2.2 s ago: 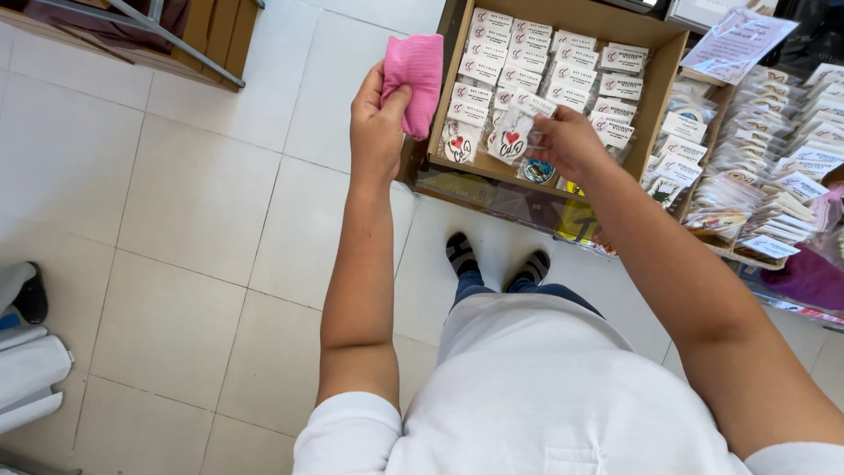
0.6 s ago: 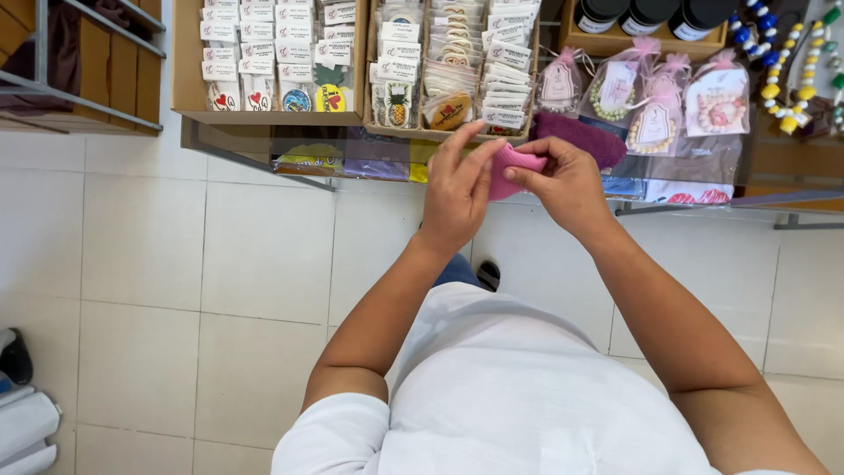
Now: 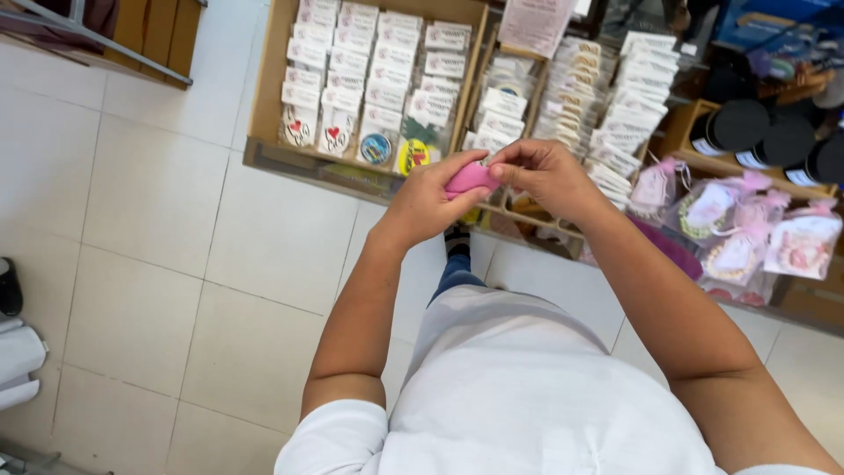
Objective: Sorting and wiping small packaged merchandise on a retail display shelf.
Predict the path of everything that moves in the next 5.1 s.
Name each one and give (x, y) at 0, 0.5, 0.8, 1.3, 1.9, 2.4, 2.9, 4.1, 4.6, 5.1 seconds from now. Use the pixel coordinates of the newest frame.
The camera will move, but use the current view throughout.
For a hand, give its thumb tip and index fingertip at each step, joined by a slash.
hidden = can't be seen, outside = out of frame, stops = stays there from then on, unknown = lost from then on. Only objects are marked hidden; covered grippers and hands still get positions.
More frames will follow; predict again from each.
pink cloth: (471, 179) (419, 114) (433, 100) (461, 154) (474, 161) (450, 95) (449, 81) (463, 70) stops
left hand: (486, 194)/(484, 153) (427, 118)/(432, 90) (441, 104)/(442, 74) (464, 153)/(468, 142) (481, 167)/(475, 138) (465, 89)/(459, 64) (466, 76)/(461, 53) (479, 64)/(478, 44) stops
right hand: (495, 171)/(490, 169) (491, 154)/(494, 133) (487, 157)/(491, 139) (491, 169)/(490, 142) (495, 166)/(487, 136) (512, 110)/(512, 111) (515, 116)/(516, 107) (519, 103)/(526, 76) (510, 124)/(523, 83) (510, 120)/(518, 91)

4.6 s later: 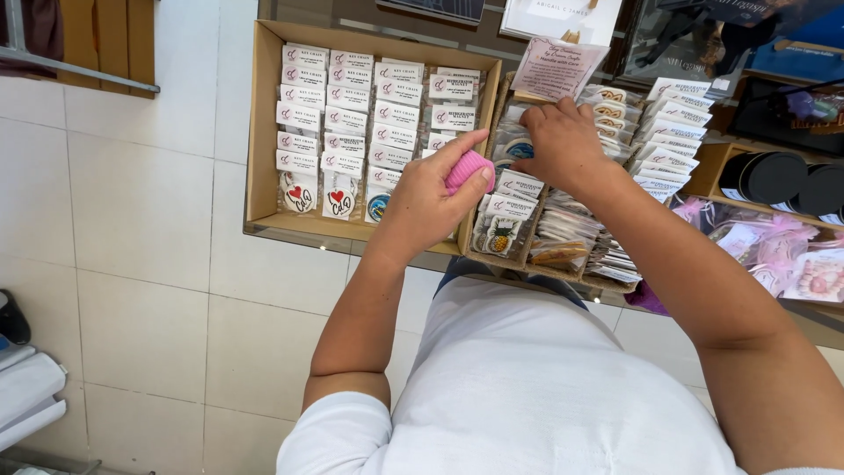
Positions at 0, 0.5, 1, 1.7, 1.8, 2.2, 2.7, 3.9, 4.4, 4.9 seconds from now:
pink cloth: (471, 172) (471, 170) (468, 172) (465, 178) (465, 178) (467, 184) (470, 189) (470, 194) (472, 200) (437, 192)
left hand: (490, 173)/(484, 133) (491, 173)/(487, 131) (487, 173)/(482, 133) (486, 179)/(481, 138) (486, 179)/(481, 138) (488, 184)/(483, 143) (493, 191)/(488, 150) (488, 199)/(486, 157) (492, 202)/(489, 159) (420, 171)/(433, 130)
right hand: (515, 172)/(529, 123) (516, 170)/(524, 133) (524, 147)/(528, 100) (518, 144)/(527, 139) (518, 149)/(525, 141) (508, 154)/(519, 153) (527, 167)/(512, 167) (521, 133)/(525, 104) (511, 139)/(525, 113) (514, 181)/(516, 162)

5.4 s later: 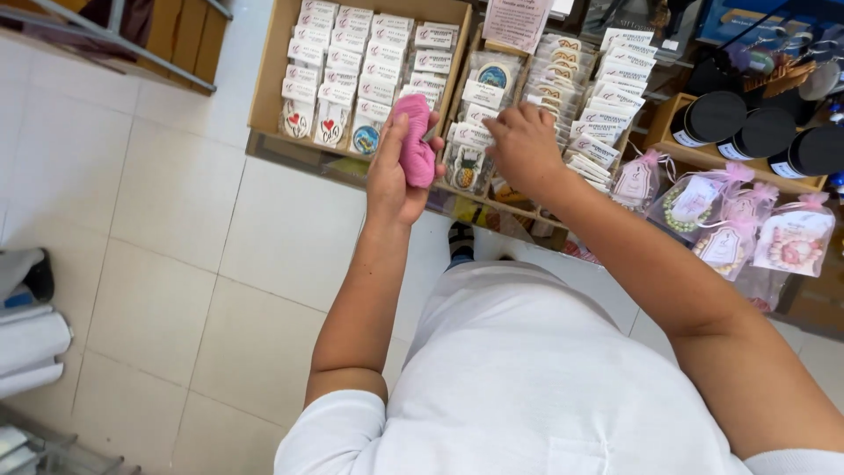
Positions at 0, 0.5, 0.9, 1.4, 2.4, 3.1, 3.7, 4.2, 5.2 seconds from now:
pink cloth: (415, 139) (399, 201) (427, 180) (444, 147) (446, 148) (479, 156) (489, 175) (489, 182) (634, 232)
bunch of pineapple magnet packets: (466, 160) (466, 160) (466, 160) (492, 176) (504, 164) (524, 132) (525, 150) (548, 161) (681, 189)
left hand: (398, 118)/(414, 104) (385, 167)/(393, 179) (440, 168)/(445, 145) (471, 149)/(469, 137) (475, 143)/(478, 129) (497, 156)/(502, 108) (499, 177)/(499, 125) (509, 187)/(515, 142) (661, 237)/(649, 195)
right hand: (489, 150)/(487, 117) (492, 163)/(490, 147) (507, 155)/(508, 134) (492, 184)/(511, 143) (501, 176)/(517, 147) (538, 120)/(552, 100) (530, 142)/(534, 129) (552, 160)/(560, 143) (674, 190)/(690, 175)

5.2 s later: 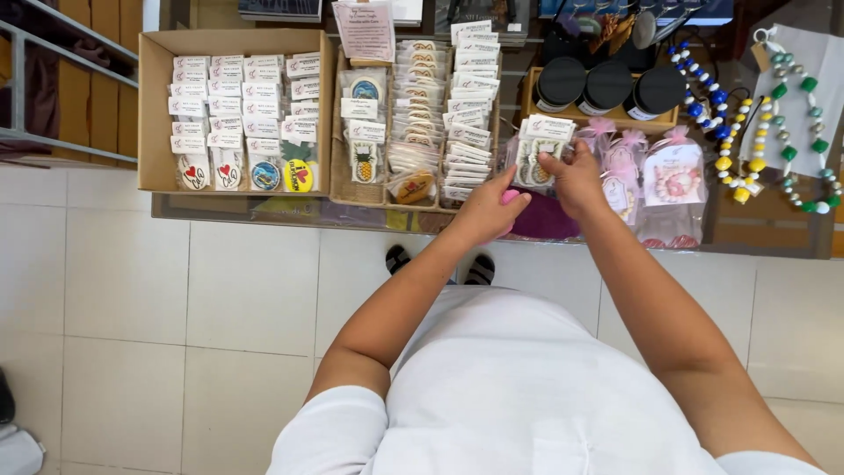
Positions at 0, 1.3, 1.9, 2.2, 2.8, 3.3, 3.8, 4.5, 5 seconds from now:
pink cloth: (509, 199) (389, 184) (313, 175) (311, 171) (307, 165) (307, 167) (305, 168) (318, 165) (377, 172)
bunch of pineapple magnet packets: (541, 152) (503, 155) stops
bunch of pineapple magnet packets: (364, 145) (364, 145) (364, 145) (364, 145) (364, 145) (356, 156) (354, 164) (350, 138) (398, 143)
left hand: (529, 198)/(515, 164) (396, 158)/(392, 133) (315, 149)/(323, 129) (316, 146)/(327, 127) (311, 141)/(322, 122) (313, 142)/(321, 123) (309, 142)/(316, 121) (331, 148)/(331, 117) (392, 170)/(397, 144)
right hand: (542, 154)/(554, 138) (444, 163)/(437, 140) (375, 156)/(366, 126) (385, 162)/(385, 128) (377, 156)/(370, 112) (382, 159)/(384, 127) (378, 166)/(380, 127) (372, 147)/(392, 115) (419, 146)/(428, 117)

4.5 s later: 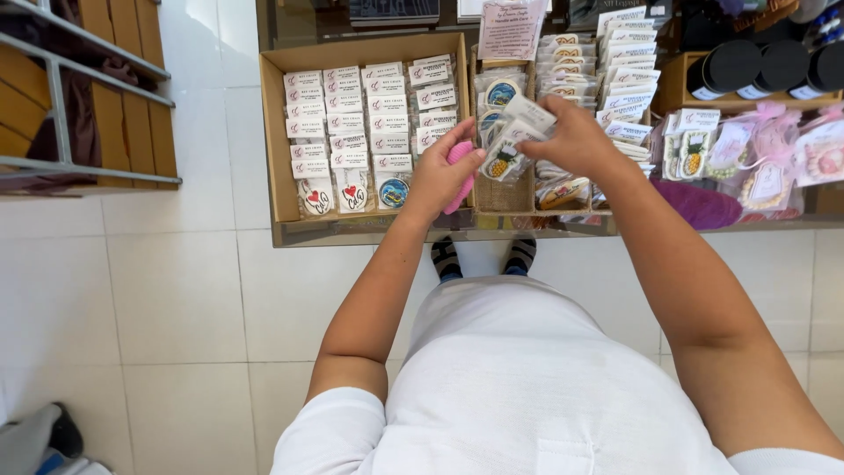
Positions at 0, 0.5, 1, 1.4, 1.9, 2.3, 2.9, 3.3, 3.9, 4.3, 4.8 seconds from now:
pink cloth: (460, 172) (535, 177) (633, 189) (646, 198) (648, 204) (647, 206) (623, 201) (569, 208) (473, 196) (457, 178) (459, 162)
bunch of pineapple magnet packets: (513, 142) (588, 146) (677, 158) (672, 162) (669, 165) (667, 164) (666, 164) (687, 165) stops
bunch of round blue magnet packets: (496, 108) (496, 108) (496, 108) (496, 108) (496, 108) (496, 108) (496, 108) (496, 108) (496, 108) (496, 108) (493, 143)
left hand: (481, 153)/(472, 120) (562, 175)/(553, 146) (657, 186)/(643, 164) (664, 199)/(645, 163) (666, 205)/(650, 170) (665, 209)/(651, 174) (647, 201)/(636, 174) (593, 199)/(578, 175) (487, 181)/(476, 164) (474, 168)/(459, 145) (474, 154)/(463, 129)
right hand: (520, 150)/(535, 114) (594, 148)/(595, 115) (683, 162)/(680, 130) (670, 163)/(679, 130) (674, 167)/(702, 120) (674, 171)/(702, 126) (658, 174)/(671, 142) (598, 178)/(598, 151) (508, 134)/(506, 116) (494, 151)/(490, 104) (496, 162)/(498, 107)

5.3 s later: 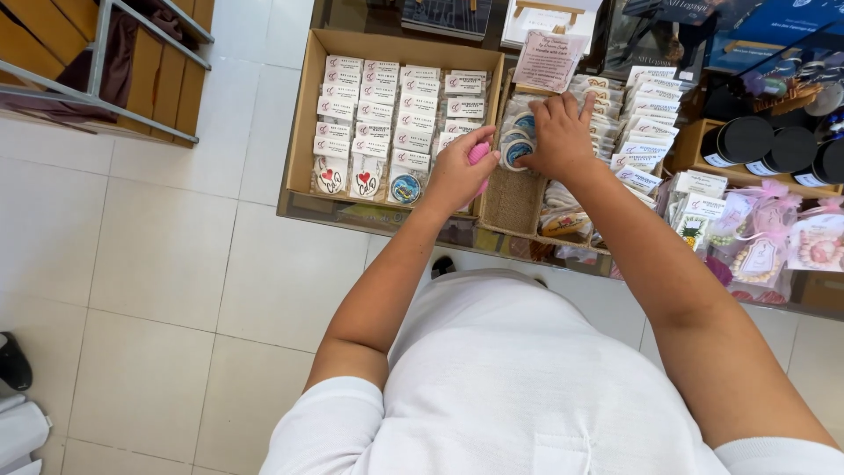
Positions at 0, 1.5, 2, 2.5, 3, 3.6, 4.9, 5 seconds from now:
pink cloth: (480, 158) (515, 171) (625, 201) (696, 222) (722, 231) (722, 236) (510, 185) (506, 182)
bunch of round blue magnet packets: (518, 149) (584, 153) (690, 194) (758, 221) (767, 222) (767, 219) (759, 224) (759, 224)
left hand: (498, 154)/(492, 127) (544, 168)/(536, 130) (658, 202)/(647, 183) (728, 222)/(712, 208) (746, 237)/(733, 213) (744, 243)/(734, 217) (511, 149)/(508, 134) (510, 148)/(506, 130)
right hand: (517, 168)/(536, 103) (569, 171)/(594, 136) (672, 212)/(684, 172) (747, 232)/(751, 197) (744, 228)/(749, 205) (739, 228)/(763, 196) (580, 156)/(564, 138) (555, 150)/(544, 128)

